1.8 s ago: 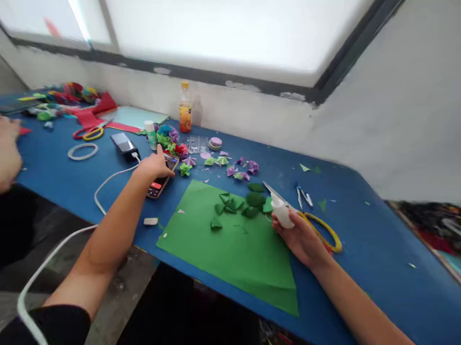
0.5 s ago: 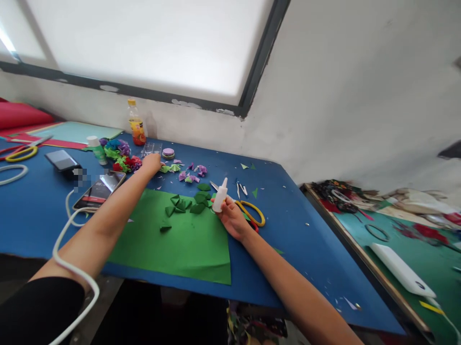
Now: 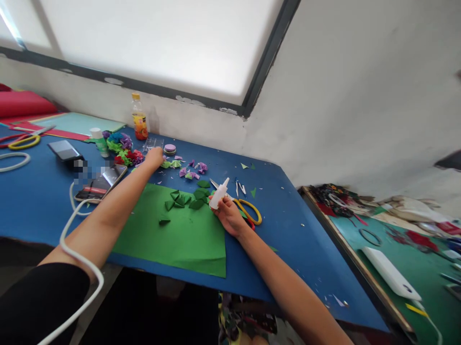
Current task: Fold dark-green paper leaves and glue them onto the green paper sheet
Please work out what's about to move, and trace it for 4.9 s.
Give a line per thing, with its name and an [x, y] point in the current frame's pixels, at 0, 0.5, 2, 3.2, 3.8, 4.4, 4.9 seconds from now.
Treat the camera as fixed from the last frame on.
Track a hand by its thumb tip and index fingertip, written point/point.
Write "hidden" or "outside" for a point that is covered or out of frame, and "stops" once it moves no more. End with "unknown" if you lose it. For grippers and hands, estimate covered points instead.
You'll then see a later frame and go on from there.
small white glue bottle: [219, 195] [209, 203] [203, 199] stops
light purple paper petal: hidden [160, 152] [182, 219] [184, 213] [183, 215] [191, 209] [188, 212]
left hand: [164, 158]/[163, 156] [161, 154]/[159, 150] [178, 221]/[189, 217] [180, 216]/[182, 214] [184, 220]/[180, 223] [186, 210]/[187, 218] [187, 206]/[189, 214]
right hand: [219, 200]/[214, 194] [202, 213]/[207, 202] [179, 229]/[189, 228] [187, 214]/[185, 213] [187, 213]/[185, 214] [192, 211]/[189, 206] [192, 215]/[185, 216]

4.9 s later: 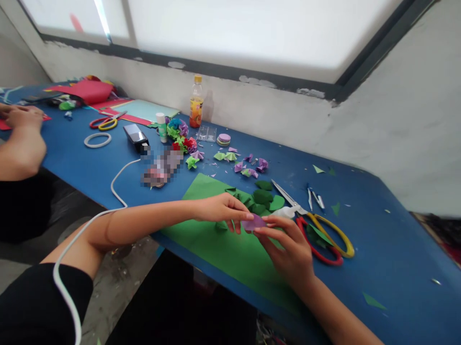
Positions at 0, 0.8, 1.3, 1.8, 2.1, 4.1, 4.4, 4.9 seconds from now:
light purple paper petal: [253, 223] [243, 240] [245, 236] [243, 236] [241, 238] [206, 169] stops
green paper piece for a stem: [277, 203] [277, 203] [277, 203] [277, 203] [277, 203] hidden [277, 200] [306, 200]
left hand: [256, 218]/[253, 227] [240, 239]/[242, 238] [240, 236]/[243, 237] [239, 238]/[234, 239] [240, 241]/[237, 240] unknown
right hand: [260, 230]/[253, 230] [251, 247]/[247, 248] [251, 241]/[247, 241] [247, 244]/[247, 244] [247, 243]/[246, 243] [273, 206]/[275, 202] [273, 204]/[275, 200] [303, 197]/[314, 191]

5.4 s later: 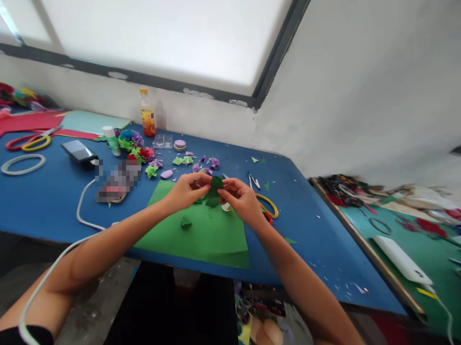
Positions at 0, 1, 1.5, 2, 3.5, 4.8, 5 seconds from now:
green paper piece for a stem: [215, 186] [204, 218] [206, 215] [206, 225] [199, 242] [205, 223] [205, 223]
left hand: [210, 188]/[212, 184] [198, 219]/[201, 220] [195, 221]/[199, 225] [190, 228]/[193, 232] [188, 243]/[190, 245] [196, 227]/[198, 231] [193, 229]/[195, 234]
right hand: [216, 192]/[219, 186] [209, 222]/[205, 223] [210, 223]/[210, 226] [215, 227]/[214, 233] [207, 246]/[205, 248] [210, 230]/[207, 233] [211, 231]/[208, 235]

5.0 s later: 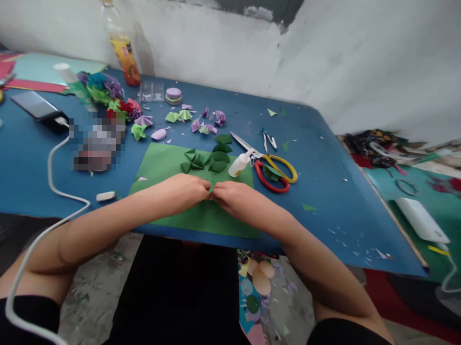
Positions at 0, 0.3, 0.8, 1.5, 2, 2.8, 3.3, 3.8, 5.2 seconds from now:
green paper piece for a stem: [211, 190] [210, 203] [212, 195] [211, 197] [210, 204] [210, 201] [209, 207] stops
left hand: [197, 197]/[200, 202] [192, 209]/[195, 214] [202, 197]/[206, 199] [200, 200]/[199, 205] [200, 202]/[198, 209] [197, 207]/[195, 209] [197, 205]/[203, 209] [196, 209]/[201, 217] [200, 211]/[200, 215]
right hand: [218, 199]/[214, 203] [221, 212]/[218, 217] [216, 198]/[213, 201] [218, 201]/[215, 208] [221, 209]/[216, 212] [220, 210]/[215, 215] [218, 209]/[214, 213] [218, 212]/[214, 217] [213, 213]/[212, 216]

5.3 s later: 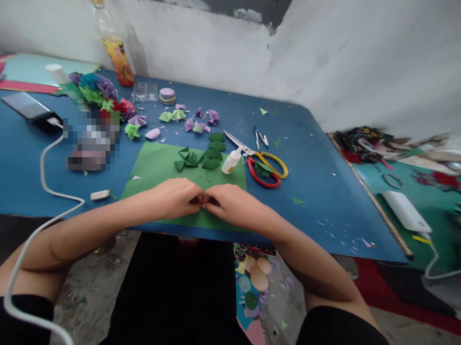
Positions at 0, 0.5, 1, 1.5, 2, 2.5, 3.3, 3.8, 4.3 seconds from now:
green paper piece for a stem: [203, 199] [214, 191] [203, 173] hidden hidden hidden hidden hidden hidden
dark-green paper leaf: [263, 169] [263, 169] [266, 164] [216, 182] [213, 181] [218, 180] [217, 176] [215, 189] [214, 194]
left hand: [195, 203]/[195, 207] [202, 192]/[203, 196] [196, 175]/[196, 175] [217, 187]/[217, 180] [215, 183]/[214, 182] [217, 183]/[218, 177] [219, 187]/[225, 179] [217, 196]/[221, 183] [212, 204]/[215, 190]
right hand: [207, 204]/[207, 208] [226, 192]/[224, 194] [275, 166]/[273, 166] [216, 180]/[218, 183] [212, 191]/[213, 185] [215, 188]/[215, 182] [215, 188]/[224, 181] [218, 188]/[217, 183] [217, 192]/[217, 189]

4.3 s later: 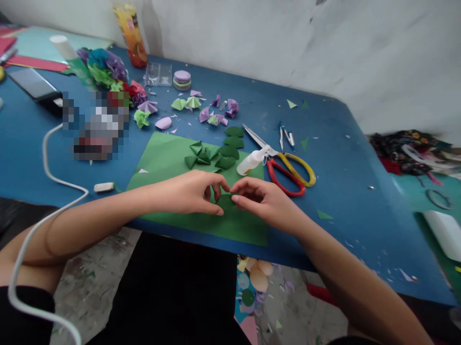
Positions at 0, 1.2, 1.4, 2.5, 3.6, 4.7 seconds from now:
dark-green paper leaf: [227, 199] [228, 196] [230, 194] [229, 193] [218, 215] [214, 220]
left hand: [224, 212]/[228, 194] [223, 199]/[227, 194] [225, 190]/[226, 193] [228, 190]/[225, 191] [213, 216]/[208, 219] [213, 195]/[205, 189]
right hand: [231, 198]/[231, 195] [230, 198]/[234, 189] [232, 198]/[236, 189] [230, 199]/[236, 197] [225, 212]/[221, 214] [229, 214]/[230, 217]

